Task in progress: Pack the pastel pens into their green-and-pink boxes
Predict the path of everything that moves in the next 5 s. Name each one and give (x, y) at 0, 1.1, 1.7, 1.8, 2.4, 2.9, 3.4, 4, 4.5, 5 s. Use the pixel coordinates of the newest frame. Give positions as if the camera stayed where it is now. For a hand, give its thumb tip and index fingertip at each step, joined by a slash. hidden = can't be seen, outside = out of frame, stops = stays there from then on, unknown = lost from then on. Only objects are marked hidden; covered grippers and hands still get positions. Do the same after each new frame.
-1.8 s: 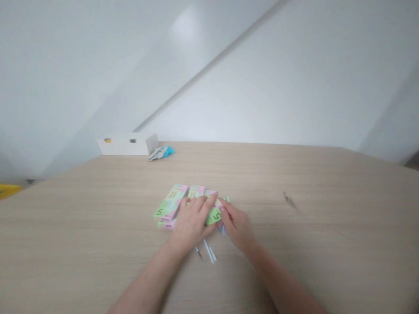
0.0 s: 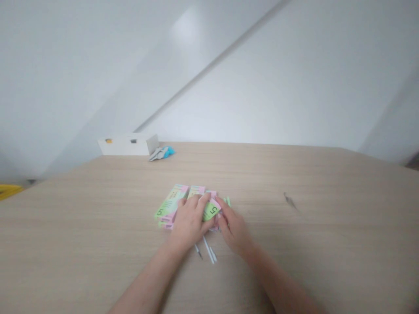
green-and-pink pen box: (204, 209) (204, 209) (220, 203) (220, 201) (195, 194) (197, 195) (191, 194) (187, 193) stops
stack of green-and-pink pen boxes: (172, 203) (172, 203) (172, 203) (172, 203) (168, 199) (168, 199) (163, 200) (158, 199) stops
green-and-pink pen box: (211, 194) (211, 194) (211, 194) (211, 194) (211, 194) (208, 209) (203, 209) (198, 209) (200, 207) (200, 202)
left hand: (213, 215)/(210, 195) (214, 215)/(210, 198) (214, 221)/(213, 194) (212, 219)/(211, 194) (199, 201)/(186, 192) (199, 205)/(187, 195) (194, 207)/(184, 196) (188, 204)/(178, 198) (198, 211)/(189, 191) (195, 215)/(192, 197)
right hand: (220, 216)/(215, 198) (216, 217)/(211, 199) (233, 197)/(230, 191) (235, 196)/(233, 190) (222, 216)/(217, 206) (215, 226)/(215, 209) (209, 234)/(208, 211) (206, 238)/(202, 213) (211, 233)/(203, 214) (204, 237)/(201, 220)

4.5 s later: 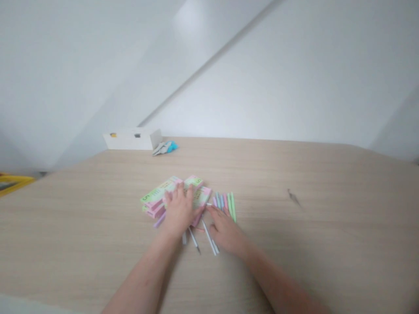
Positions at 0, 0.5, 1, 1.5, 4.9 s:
green-and-pink pen box: (191, 186) (189, 185) (187, 184) (184, 189) (200, 176)
stack of green-and-pink pen boxes: (160, 193) (160, 193) (158, 192) (164, 188) (186, 173)
green-and-pink pen box: (202, 201) (202, 196) (201, 194) (192, 200) (201, 190)
left hand: (200, 205)/(192, 185) (198, 208)/(194, 191) (197, 204)/(193, 188) (164, 191)/(147, 180) (196, 202)/(193, 183)
right hand: (212, 226)/(205, 208) (206, 230)/(203, 213) (199, 237)/(195, 217) (206, 200)/(205, 190) (208, 184)/(206, 179)

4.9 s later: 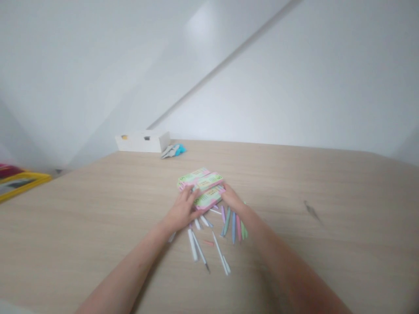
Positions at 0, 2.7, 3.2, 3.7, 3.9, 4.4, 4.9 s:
green-and-pink pen box: (209, 198) hidden (210, 202) (218, 199) stops
left hand: (203, 210)/(200, 190) (195, 197)/(186, 180) (190, 184)/(187, 183) (191, 191)/(185, 189) (192, 192)/(186, 191) (193, 193)/(186, 193) (186, 200)/(180, 196)

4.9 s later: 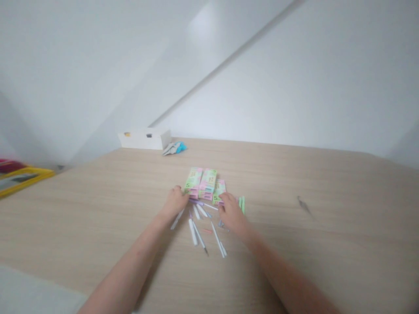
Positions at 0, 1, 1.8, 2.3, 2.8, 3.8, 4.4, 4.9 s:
purple pastel pen: hidden (177, 224) (193, 223) (198, 224) stops
slim white pen: (177, 219) (183, 224) (202, 225) (202, 225) (202, 225) (202, 225) hidden hidden
white pen with dark tip: (200, 238) (200, 238) (208, 237) (212, 237) stops
long white pen: (219, 240) (219, 247) (216, 248) (216, 238) (216, 238) (216, 238) (216, 238) (218, 242)
left hand: (187, 193)/(182, 190) (189, 208)/(185, 203) (198, 210)/(196, 206) (200, 212)/(199, 208) (201, 213)/(200, 209) (202, 212)/(205, 209) (211, 213)/(215, 215) (206, 210)/(210, 213)
right hand: (222, 205)/(217, 198) (213, 230)/(217, 235) (212, 226)/(214, 232) (225, 214)/(224, 222) (227, 227)/(223, 228) (224, 220)/(223, 223) (219, 216)/(216, 219) (216, 227)/(217, 228)

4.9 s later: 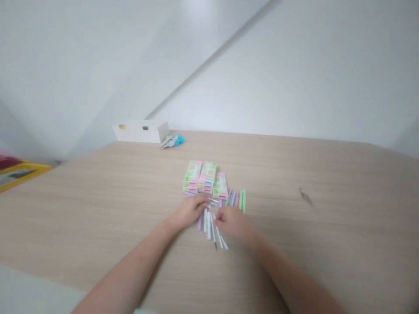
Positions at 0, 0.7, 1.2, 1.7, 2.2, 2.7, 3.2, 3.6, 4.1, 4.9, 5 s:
left hand: (206, 204)/(211, 206) (206, 203)/(211, 203) (204, 201)/(209, 200) (200, 199)/(206, 199) (202, 200)/(207, 201) (201, 199)/(206, 200) (201, 200)/(207, 201) (203, 201)/(209, 203) (207, 204)/(212, 205) stops
right hand: (217, 220)/(218, 222) (220, 214)/(217, 215) (224, 212)/(219, 210) (227, 209)/(222, 206) (230, 207)/(224, 205) (226, 209)/(219, 206) (223, 213)/(220, 213) (220, 213)/(219, 213) (217, 208)/(212, 203) (217, 210)/(211, 208) (217, 210)/(211, 209)

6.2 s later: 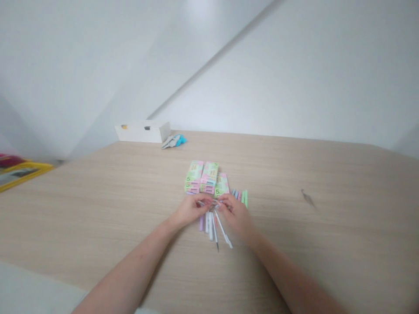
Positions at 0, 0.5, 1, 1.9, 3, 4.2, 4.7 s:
right hand: (220, 204)/(218, 201) (221, 203)/(218, 200) (220, 205)/(218, 203) (220, 206)/(217, 205) (220, 205)/(215, 204) (237, 204)/(230, 203) (236, 206)/(231, 207)

